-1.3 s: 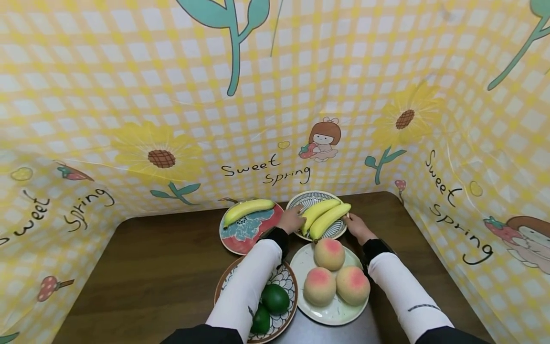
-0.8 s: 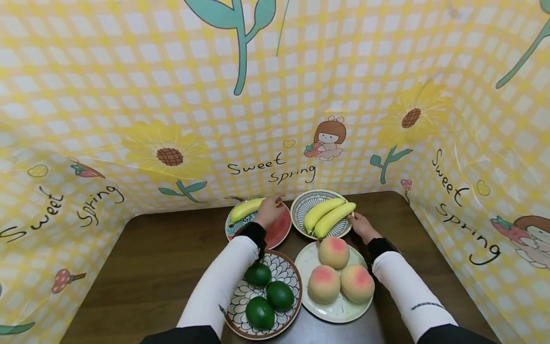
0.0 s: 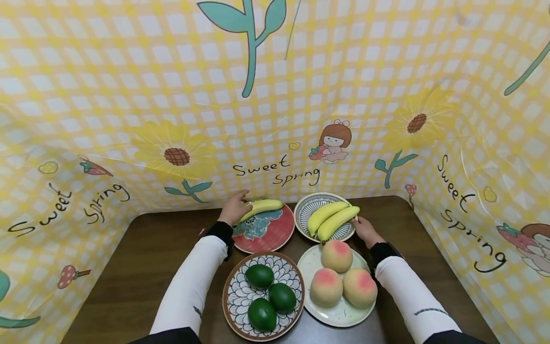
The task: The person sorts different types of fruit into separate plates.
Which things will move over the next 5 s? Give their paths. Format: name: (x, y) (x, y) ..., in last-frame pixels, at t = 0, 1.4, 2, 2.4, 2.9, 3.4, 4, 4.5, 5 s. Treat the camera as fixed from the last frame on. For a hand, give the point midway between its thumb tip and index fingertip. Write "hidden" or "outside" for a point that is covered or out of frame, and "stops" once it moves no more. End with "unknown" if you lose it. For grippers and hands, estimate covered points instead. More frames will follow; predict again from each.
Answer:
yellow banana: (259, 206) (260, 205) (263, 210) (263, 211) (262, 210) (257, 198) (275, 190) (292, 188) (301, 192)
left hand: (242, 198) (246, 207) (249, 212) (249, 213) (247, 213) (243, 203) (261, 193) (279, 194) (287, 199)

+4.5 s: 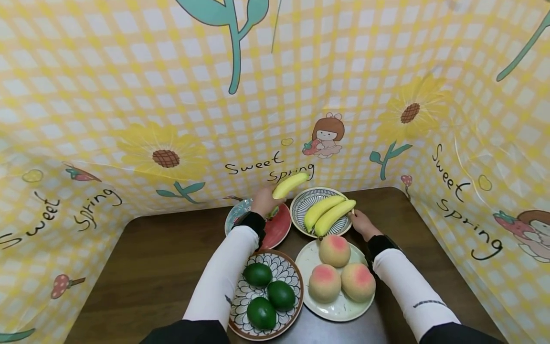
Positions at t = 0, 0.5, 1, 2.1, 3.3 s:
yellow banana: (287, 185) (296, 189) (306, 190) (313, 194) hidden
left hand: (274, 192) (283, 196) (293, 197) (300, 200) unknown

